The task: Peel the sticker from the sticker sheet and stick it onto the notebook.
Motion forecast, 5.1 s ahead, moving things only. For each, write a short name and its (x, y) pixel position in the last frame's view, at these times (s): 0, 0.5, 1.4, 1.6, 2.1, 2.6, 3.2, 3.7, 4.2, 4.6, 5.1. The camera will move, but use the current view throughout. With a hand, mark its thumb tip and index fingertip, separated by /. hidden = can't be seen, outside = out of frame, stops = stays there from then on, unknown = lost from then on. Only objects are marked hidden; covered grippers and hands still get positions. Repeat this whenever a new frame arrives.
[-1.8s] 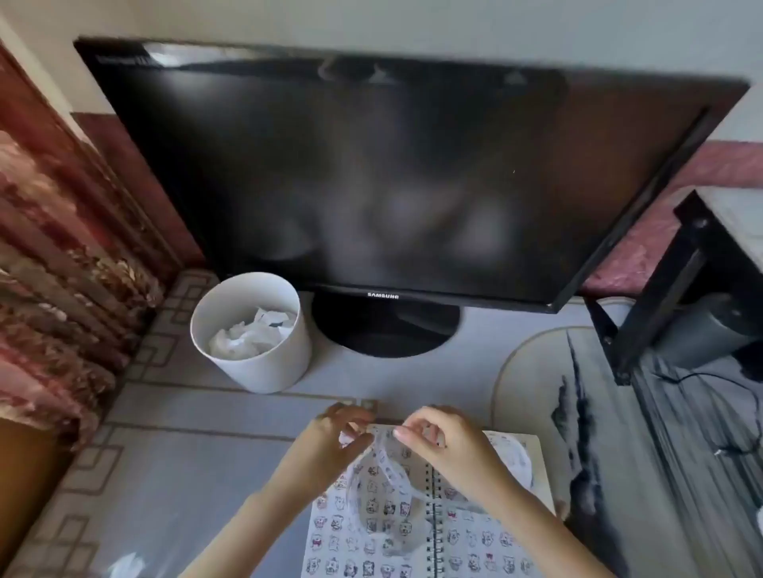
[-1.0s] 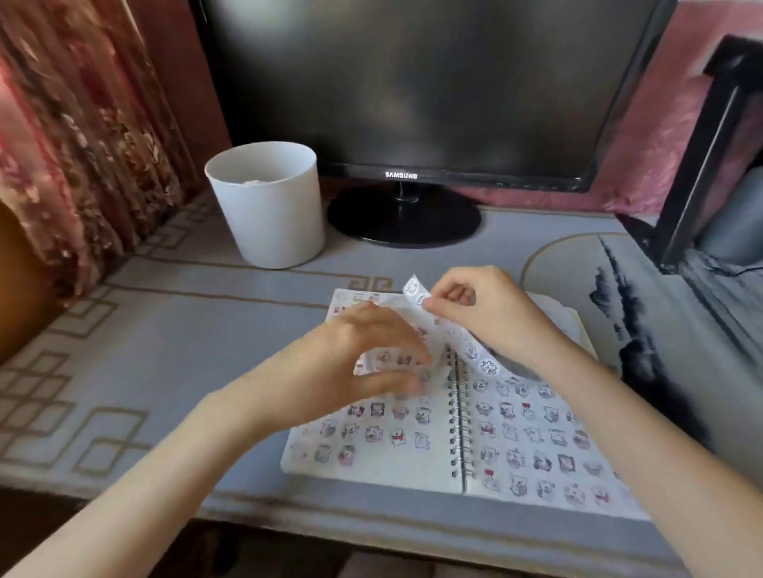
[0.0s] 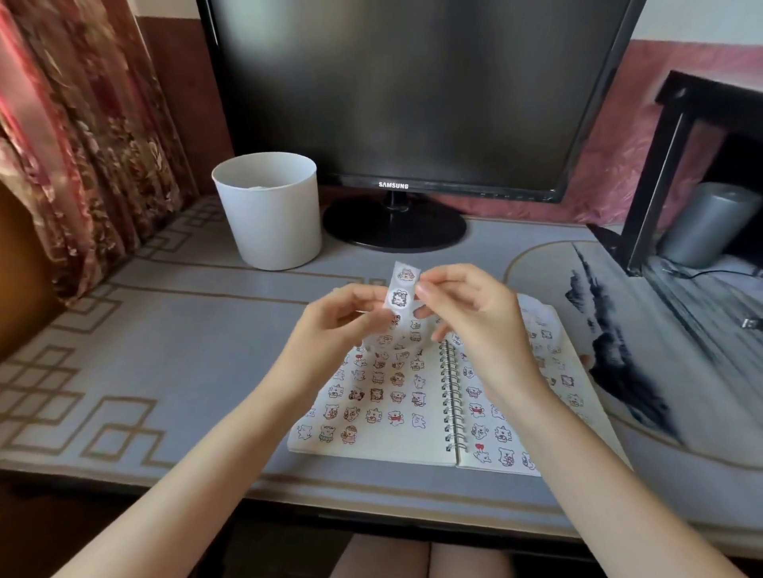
long white sticker strip: (402, 298) (400, 318) (413, 302) (432, 312) (430, 297) (428, 243) (425, 242) (423, 242) (421, 239) (425, 266) (420, 275)
small round cartoon sticker: hidden hidden (383, 255) (388, 261) (407, 274) (411, 272) (406, 277) (411, 277) (410, 276) (410, 293) (382, 429)
left hand: (389, 315)/(397, 303) (384, 333)/(388, 332) (399, 263)/(400, 276) (404, 273)/(398, 283) (417, 285)/(405, 286) (422, 283)/(414, 281) (418, 290)/(417, 283) (416, 293)/(417, 284) (408, 286)/(407, 286) (402, 287)/(400, 287) (404, 286)/(400, 289)
right hand: (419, 286)/(418, 281) (420, 296)/(425, 286) (412, 331)/(421, 307) (451, 336)/(459, 337) (444, 263)/(433, 259) (421, 271)/(422, 267) (414, 279)/(415, 275) (418, 276)/(417, 275) (416, 274)/(414, 276) (410, 296)/(417, 294) (381, 421)/(385, 428)

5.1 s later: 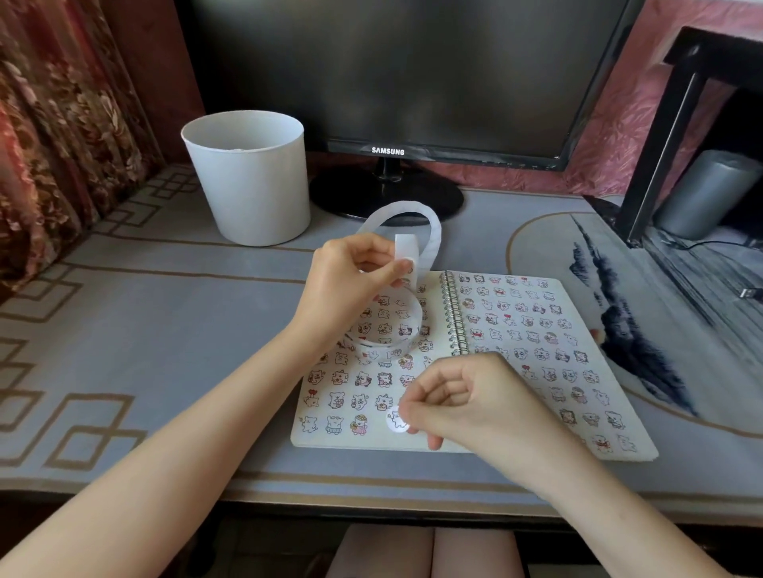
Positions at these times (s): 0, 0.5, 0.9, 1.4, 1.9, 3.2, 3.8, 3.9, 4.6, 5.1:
small round cartoon sticker: (398, 418) (389, 420) (384, 427) stops
small round cartoon sticker: hidden hidden hidden hidden hidden hidden hidden hidden (418, 273) (413, 291)
right hand: (396, 410)/(401, 417) (392, 415)/(392, 419) (384, 420)/(385, 427) (383, 415)/(386, 421) (383, 416)/(388, 425) (385, 397)/(400, 399) (437, 293)/(434, 296) (435, 271)/(433, 264) (425, 266)/(423, 262) (422, 290)/(422, 288)

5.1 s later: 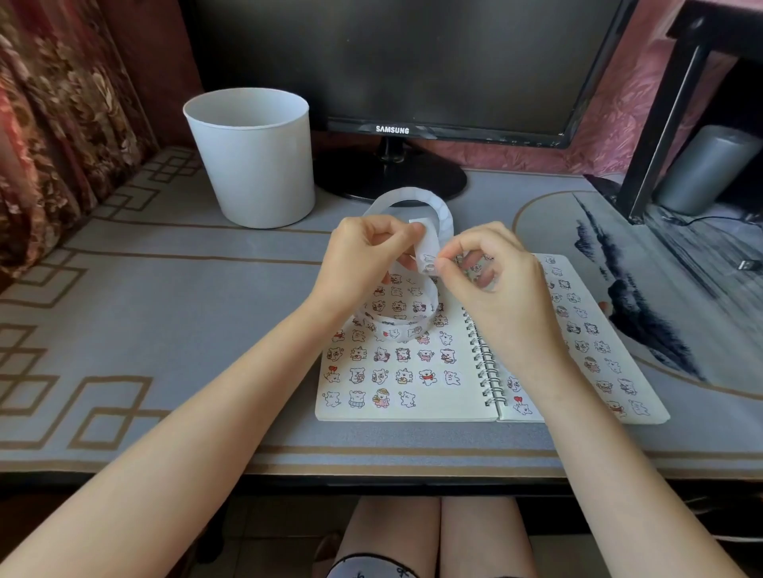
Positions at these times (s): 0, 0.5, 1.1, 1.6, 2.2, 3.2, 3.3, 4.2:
small round cartoon sticker: (433, 265) (438, 392) (432, 398) stops
small round cartoon sticker: hidden (431, 269) (434, 270) (434, 271) (434, 270) (436, 268) (437, 268) (443, 257)
left hand: (418, 226)/(421, 252) (417, 227)/(418, 252) (420, 228)/(419, 257) (420, 227)/(421, 255) (421, 227)/(421, 255) (418, 225)/(419, 251) (419, 224)/(419, 250) (437, 239)/(436, 253)
right hand: (439, 264)/(440, 262) (433, 378)/(443, 383) (426, 384)/(438, 393) (426, 384)/(437, 393) (437, 383)/(448, 369) (454, 339)/(458, 342) (471, 288)/(470, 290) (451, 251)/(449, 242)

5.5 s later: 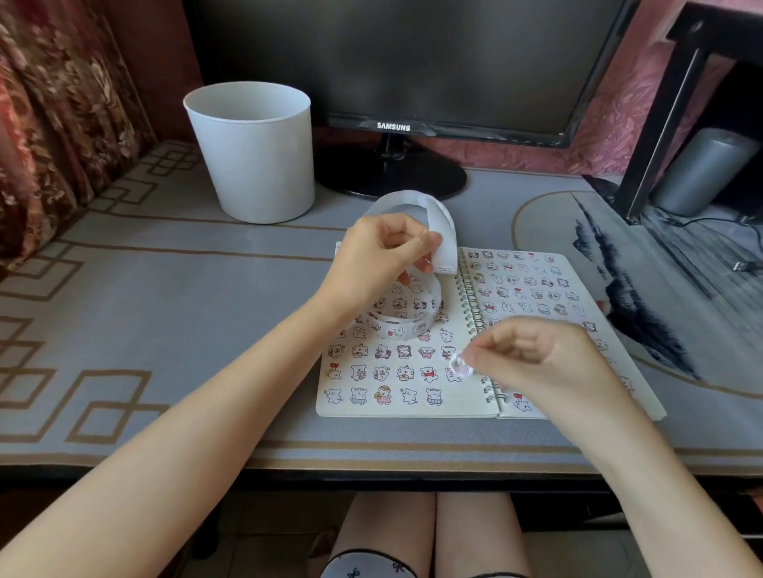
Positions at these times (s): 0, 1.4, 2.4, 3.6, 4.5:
long white sticker strip: (445, 238) (446, 241) (447, 242) (445, 241) (360, 202)
small round cartoon sticker: (460, 366) (458, 396) stops
left hand: (433, 236)/(432, 253) (434, 236)/(433, 252) (435, 237)/(434, 253) (432, 234)/(431, 249) (346, 176)/(347, 188)
right hand: (459, 356)/(462, 355) (454, 382)/(461, 390) (454, 389)/(469, 375) (460, 375)/(468, 363) (359, 239)/(359, 239)

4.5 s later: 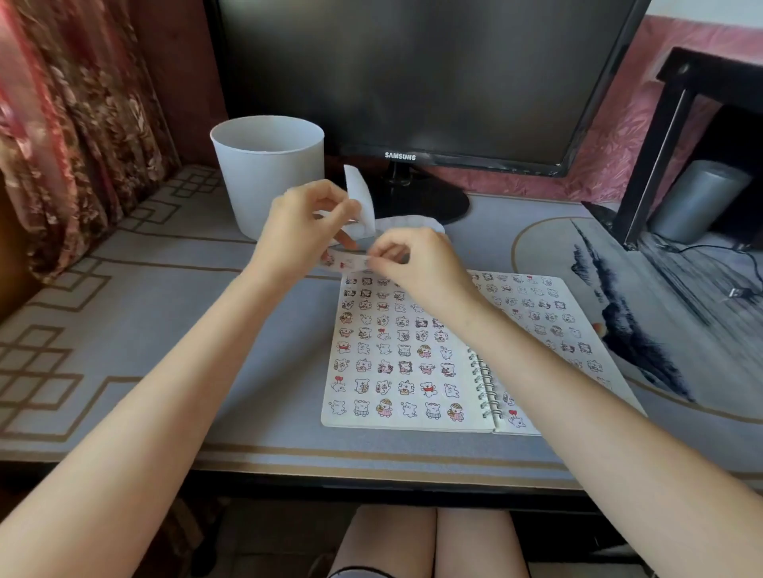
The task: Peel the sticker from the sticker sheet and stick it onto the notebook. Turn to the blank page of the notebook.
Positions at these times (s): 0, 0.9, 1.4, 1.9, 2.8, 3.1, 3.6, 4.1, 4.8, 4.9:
long white sticker strip: (367, 226) (343, 220) (340, 220) (348, 217) (384, 214) (384, 216) (385, 216) (378, 214) (364, 214) (363, 213)
left hand: (355, 203)/(356, 214) (320, 224)/(323, 236) (313, 219)/(316, 231) (319, 216)/(323, 228) (437, 239)/(437, 251) (439, 247)/(443, 259) (447, 248)/(450, 260) (444, 239)/(448, 252) (443, 214)/(443, 230) (444, 215)/(444, 231)
right hand: (366, 260)/(365, 260) (325, 429)/(332, 375) (386, 366)/(389, 375) (487, 347)/(495, 355) (649, 373)/(649, 385) (639, 409)/(645, 416) (606, 384)/(617, 369) (558, 363)/(546, 357) (455, 250)/(463, 240) (457, 248)/(462, 239)

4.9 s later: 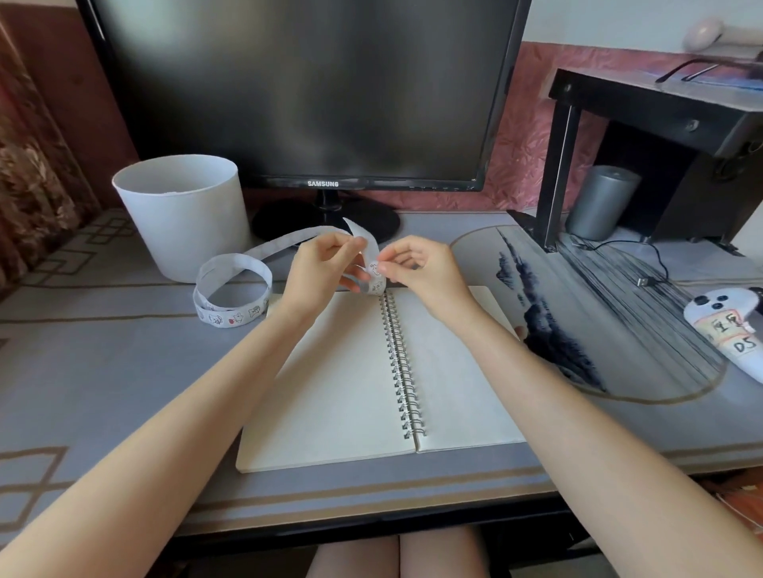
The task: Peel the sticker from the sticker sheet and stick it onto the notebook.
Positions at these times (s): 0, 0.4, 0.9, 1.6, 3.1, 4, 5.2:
small round cartoon sticker: (374, 271) (368, 265) (368, 266) (370, 274) (402, 294) stops
left hand: (360, 239)/(362, 254) (355, 254)/(361, 263) (358, 257)/(366, 263) (362, 257)/(365, 271) (355, 266)/(356, 281) stops
right hand: (378, 269)/(381, 261) (368, 257)/(367, 253) (368, 260)/(369, 252) (368, 269)/(370, 265) (401, 286)/(401, 288) (400, 291)/(403, 292) (410, 280)/(409, 279)

